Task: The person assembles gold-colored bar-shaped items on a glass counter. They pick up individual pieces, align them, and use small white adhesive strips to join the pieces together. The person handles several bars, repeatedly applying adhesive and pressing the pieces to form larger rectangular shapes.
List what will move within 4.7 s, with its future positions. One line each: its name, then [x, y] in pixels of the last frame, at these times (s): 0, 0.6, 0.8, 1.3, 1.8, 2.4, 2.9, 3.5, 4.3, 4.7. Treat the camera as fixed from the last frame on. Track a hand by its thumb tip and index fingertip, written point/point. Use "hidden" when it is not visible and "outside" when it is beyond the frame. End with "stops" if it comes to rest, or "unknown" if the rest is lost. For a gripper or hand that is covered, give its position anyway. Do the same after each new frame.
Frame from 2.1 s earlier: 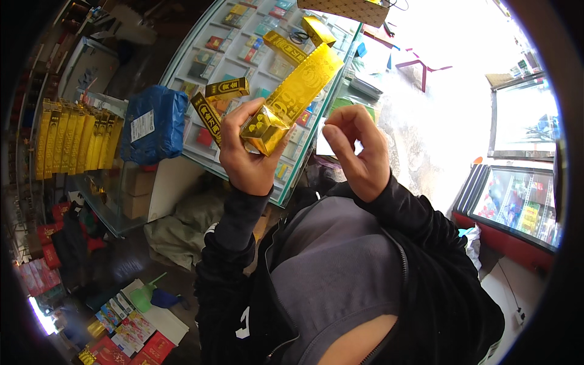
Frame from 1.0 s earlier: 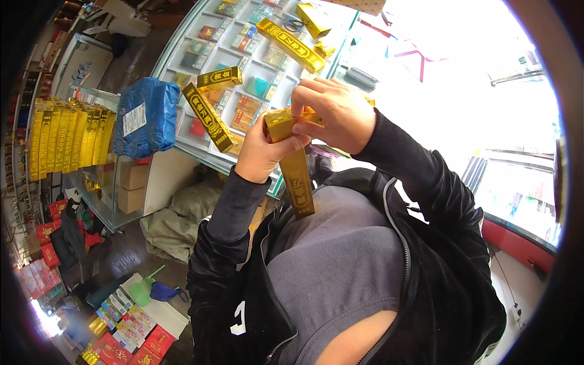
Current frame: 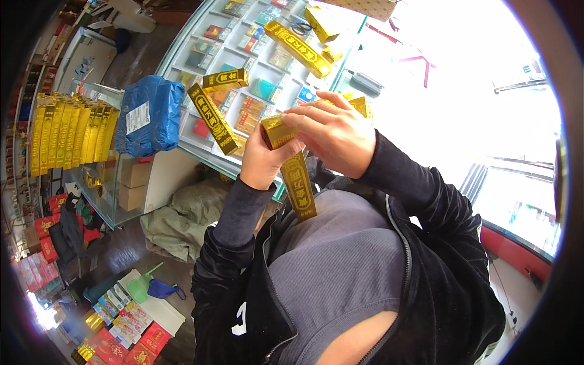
medium gold paper bar: [308, 120] [273, 100] [271, 95] stops
roll of clear tape: hidden hidden hidden hidden [323, 89] [350, 142] [353, 166] [441, 250] [362, 99] [307, 89]
left hand: [302, 141]/[286, 118] [270, 112]/[266, 106] [264, 108]/[258, 104] [248, 113]/[228, 108] unknown
right hand: [303, 140]/[287, 117] [336, 119]/[331, 109] [349, 103]/[346, 98] [323, 94]/[310, 86] [339, 100]/[326, 65] [379, 147]/[335, 85] [367, 184]/[361, 172] [392, 291]/[408, 306] [349, 98]/[358, 89] [315, 99]/[307, 83]

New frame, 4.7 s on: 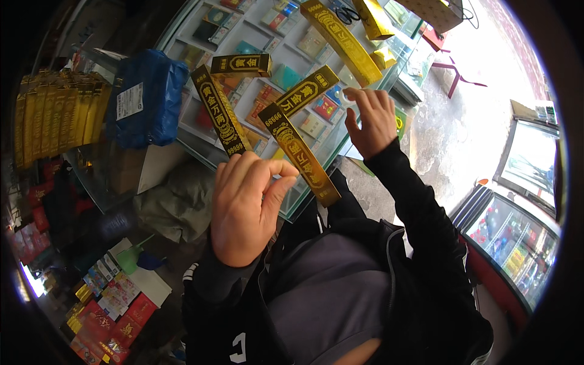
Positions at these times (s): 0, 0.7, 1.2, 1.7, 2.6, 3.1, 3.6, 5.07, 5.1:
long gold paper bar: [299, 153] [299, 153] [300, 155] [300, 153] [300, 154] [301, 154] [302, 156] [302, 167] [302, 168]
left hand: [289, 181]/[283, 177] [260, 116]/[256, 101] [279, 132]/[268, 97] [281, 133]/[269, 96] [287, 109]/[279, 92] [287, 109]/[283, 97] [287, 108]/[284, 97] [287, 118]/[282, 100] [287, 118]/[281, 100]
right hand: [353, 111]/[348, 91] [305, 140]/[302, 143] [291, 121]/[291, 125] [300, 116]/[290, 122] [307, 119]/[293, 127] [316, 123]/[299, 125] [296, 121]/[298, 127] [297, 128]/[310, 130] [297, 129]/[312, 130]

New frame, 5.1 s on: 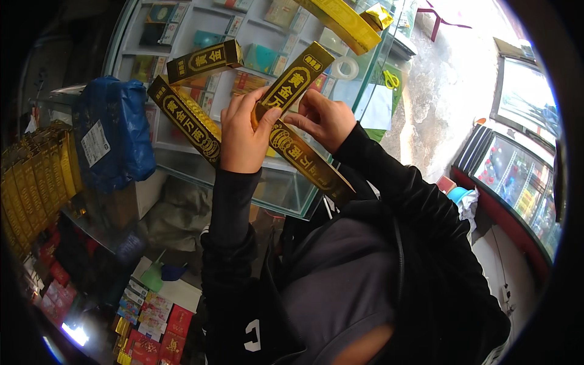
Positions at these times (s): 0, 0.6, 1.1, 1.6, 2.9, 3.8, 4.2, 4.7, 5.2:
medium gold paper bar: [295, 81] [292, 82] [292, 81] [297, 83] [255, 92] [167, 208] [171, 206] [170, 223] [181, 190]
long gold paper bar: [305, 161] [305, 163] [305, 162] [310, 169] [343, 234] [253, 200] [251, 195] [245, 209] [256, 173]
long gold paper bar: [187, 120] [187, 120] [187, 120] [187, 120] [187, 120] [187, 120] [187, 120] [195, 117] [291, 99]
left hand: [275, 109]/[263, 89] [274, 108]/[260, 89] [272, 108]/[260, 87] [282, 118]/[266, 86] [288, 169]/[286, 126] [198, 224]/[191, 222] [202, 219]/[185, 212] [201, 234]/[193, 227] [207, 199]/[202, 194]
right hand: [290, 118]/[306, 114] [289, 116]/[283, 119] [290, 115]/[283, 117] [307, 117]/[308, 117] [331, 157]/[304, 127] [247, 71]/[246, 62] [243, 105]/[237, 99] [214, 141]/[221, 98] [316, 130]/[334, 96]

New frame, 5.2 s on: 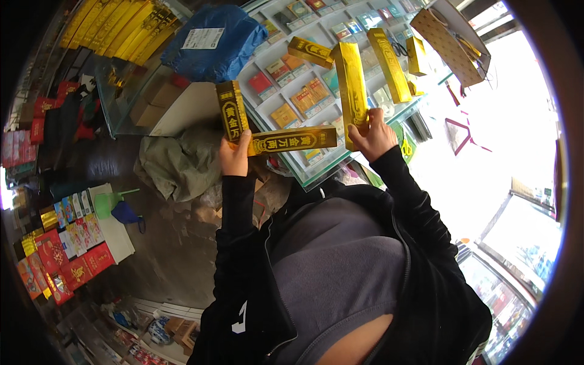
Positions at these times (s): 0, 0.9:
medium gold paper bar: [233, 113] [260, 93]
long gold paper bar: [352, 94] [366, 111]
left hand: [246, 131]/[241, 129] [262, 119]/[250, 111]
right hand: [351, 127]/[370, 117] [352, 144]/[372, 130]

